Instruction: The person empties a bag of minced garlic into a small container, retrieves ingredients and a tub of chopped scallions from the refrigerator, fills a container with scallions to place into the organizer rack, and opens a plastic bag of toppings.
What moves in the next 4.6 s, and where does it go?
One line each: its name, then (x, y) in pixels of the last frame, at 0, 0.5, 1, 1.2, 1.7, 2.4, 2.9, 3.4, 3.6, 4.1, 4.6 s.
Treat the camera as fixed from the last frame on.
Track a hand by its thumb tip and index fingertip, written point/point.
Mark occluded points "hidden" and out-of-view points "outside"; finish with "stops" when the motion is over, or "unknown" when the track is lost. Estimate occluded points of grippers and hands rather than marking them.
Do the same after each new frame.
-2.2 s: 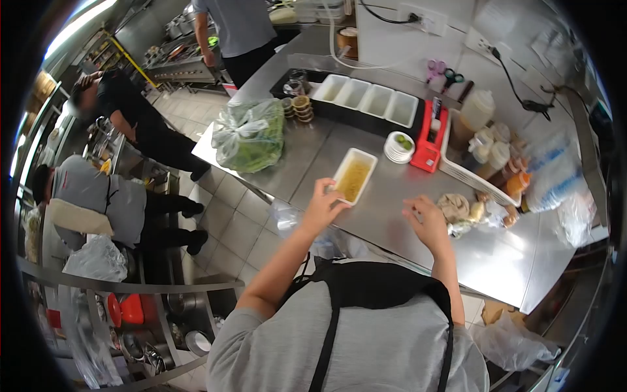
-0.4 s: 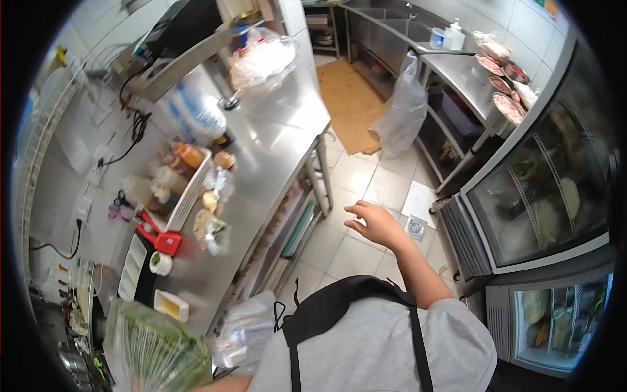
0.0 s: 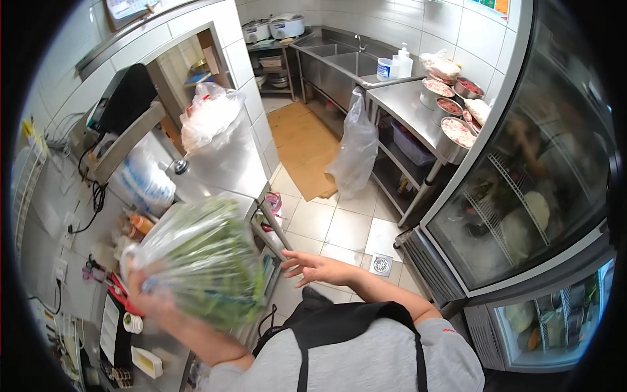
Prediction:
clear bag of green vegetables: (201, 263) (295, 131) (324, 102) (320, 98) (291, 64) outside outside hidden hidden hidden hidden
left hand: (135, 274)/(130, 252) (277, 107)/(272, 104) (317, 82)/(315, 82) (314, 73)/(311, 73) (308, 47)/(305, 44) (311, 18)/(314, 10) (314, 34)/(317, 32) (321, 61)/(326, 64) (321, 66)/(326, 68) (323, 101)/(326, 106) (366, 160)/(368, 168)
right hand: (300, 270)/(284, 256) (331, 156)/(323, 159) (352, 118)/(353, 119) (333, 106)/(336, 110) (306, 75)/(300, 78) outside outside (321, 85)/(321, 91) (320, 75)/(323, 83) (291, 115)/(290, 125) (287, 165)/(281, 182)

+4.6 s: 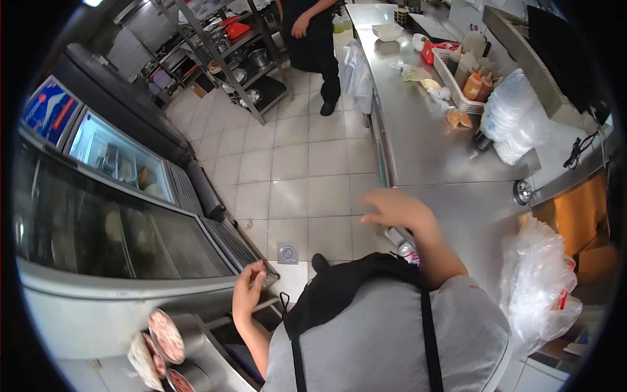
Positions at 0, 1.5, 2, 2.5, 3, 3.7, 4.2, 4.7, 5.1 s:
white container of golden minced garlic: (387, 32) (387, 32) (388, 29) (397, 16) (417, 1) (420, 14) stops
metal tongs: hidden hidden hidden hidden (446, 15) (446, 15) (446, 15) (448, 19) outside
left hand: (263, 273)/(261, 264) (312, 37)/(315, 39) (374, 27)/(375, 16) (386, 13)/(390, 2) (409, 2)/outside (416, 15)/(420, 6) (437, 6)/(439, 6) (450, 15)/(452, 17) outside
right hand: (363, 222)/(360, 197) (386, 81)/(389, 85) (365, 93)/(366, 100) (361, 128)/(360, 134) (351, 117)/(350, 122) (335, 111)/(334, 116) (338, 111)/(336, 116) (336, 112)/(334, 116) (332, 112)/(331, 116)

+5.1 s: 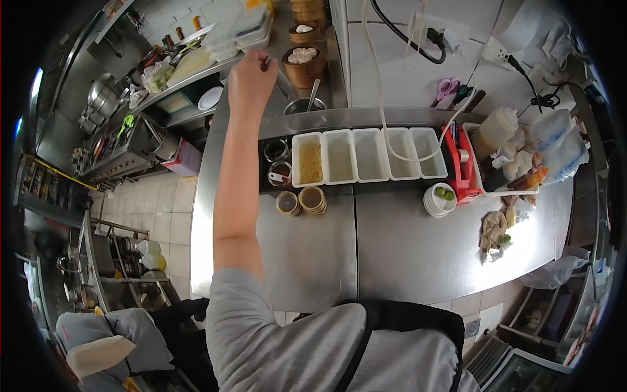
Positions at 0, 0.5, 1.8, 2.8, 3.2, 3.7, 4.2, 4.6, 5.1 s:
metal tongs: (281, 85) (309, 141) (311, 134) stops
white rectangular container: (428, 153) (428, 153) (428, 153) (460, 255) (457, 256) stops
small clear bag of minced garlic: (512, 213) (512, 213) (514, 217) (509, 234) (477, 258) (487, 279) (480, 300) (473, 292) (432, 293)
left hand: (275, 62)/(265, 61) (308, 112)/(293, 107) (473, 222)/(475, 209) (462, 270)/(456, 275) (466, 279)/(465, 274) (485, 292)/(484, 286) (477, 304)/(476, 300) (474, 303)/(473, 298) (433, 304)/(429, 304)
right hand: (442, 323)/(439, 323) (441, 328)/(438, 327) (524, 219)/(524, 218) (530, 229)/(526, 228) (504, 254)/(501, 253) (496, 288)/(496, 277) (483, 307)/(486, 300) (482, 310)/(487, 306) (452, 321)/(454, 316)

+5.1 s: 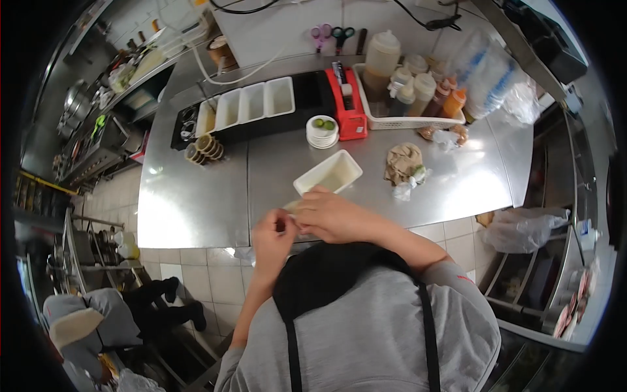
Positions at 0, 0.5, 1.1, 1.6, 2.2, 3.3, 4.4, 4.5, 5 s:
white rectangular container: (328, 175) (328, 175) (322, 181) (257, 168) stops
white rectangular container: (279, 97) (279, 97) (279, 97) (279, 97) (300, 131) (331, 185) stops
small clear bag of minced garlic: (293, 210) (256, 222) (203, 227) (203, 268) (226, 235) (368, 166) (329, 167) (330, 159) (331, 156)
left hand: (292, 220)/(287, 220) (249, 225)/(249, 226) (187, 231)/(192, 225) (187, 258)/(184, 257) (217, 227)/(211, 222) (290, 148)/(294, 161) (324, 139)/(319, 140) (311, 146)/(307, 144) (318, 151)/(317, 154)
right hand: (304, 234)/(304, 227) (267, 240)/(269, 232) (339, 164)/(339, 142) (281, 130)/(280, 116) (312, 157)/(315, 155) (385, 168)/(379, 162) (346, 135)/(344, 135) (348, 128)/(345, 132) (341, 135)/(344, 136)

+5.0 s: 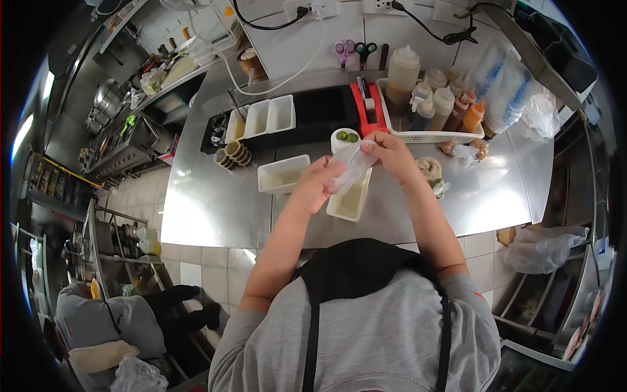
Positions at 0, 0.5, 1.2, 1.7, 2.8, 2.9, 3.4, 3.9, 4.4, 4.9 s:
small clear bag of minced garlic: (351, 166) (343, 162) (351, 181) (349, 183) (351, 183) (352, 182) (344, 179) (351, 187) (351, 182) (358, 187)
left hand: (339, 161)/(338, 164) (323, 161)/(324, 152) (336, 196)/(324, 182) (344, 201)/(339, 181) (360, 208)/(348, 195) (353, 192)/(340, 180) (346, 146)/(352, 147) (347, 170)/(346, 169) (352, 193)/(344, 186) (352, 195)/(348, 189)
right hand: (360, 147)/(364, 147) (357, 155)/(356, 141) (363, 162)/(359, 155) (361, 184)/(354, 166) (360, 168)/(350, 162) (359, 166)/(348, 160) (356, 171)/(337, 162) (370, 172)/(365, 164) (354, 184)/(351, 181) (365, 178)/(361, 175)

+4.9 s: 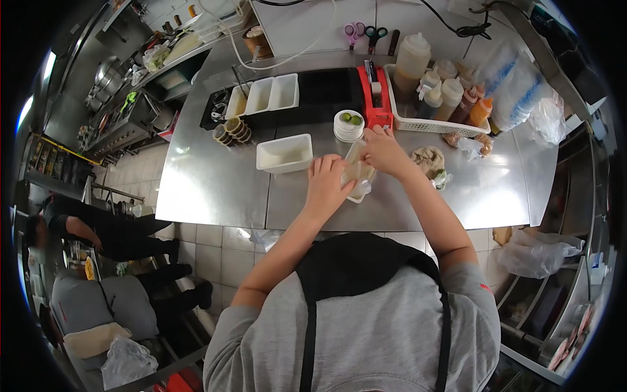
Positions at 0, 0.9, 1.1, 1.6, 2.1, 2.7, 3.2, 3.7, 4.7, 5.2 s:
small clear bag of minced garlic: (359, 171) (363, 163) (364, 164) (362, 172) (363, 172) (361, 171) (363, 169) (361, 167) (432, 147) (488, 166)
left hand: (352, 178)/(349, 172) (353, 173)/(352, 172) (353, 178)/(352, 176) (347, 177)/(347, 177) (350, 173)/(352, 173) (348, 178)/(343, 172) (364, 200)/(352, 175) (358, 191)/(343, 173) (366, 199)/(336, 161) (370, 195)/(336, 158)
right hand: (367, 162)/(362, 158) (368, 132)/(365, 136) (363, 140)/(363, 141) (369, 146)/(366, 142) (374, 149)/(374, 146) (369, 149)/(373, 147) (373, 137)/(377, 137) (366, 143)/(366, 141) (440, 146)/(433, 135) (501, 182)/(499, 183)

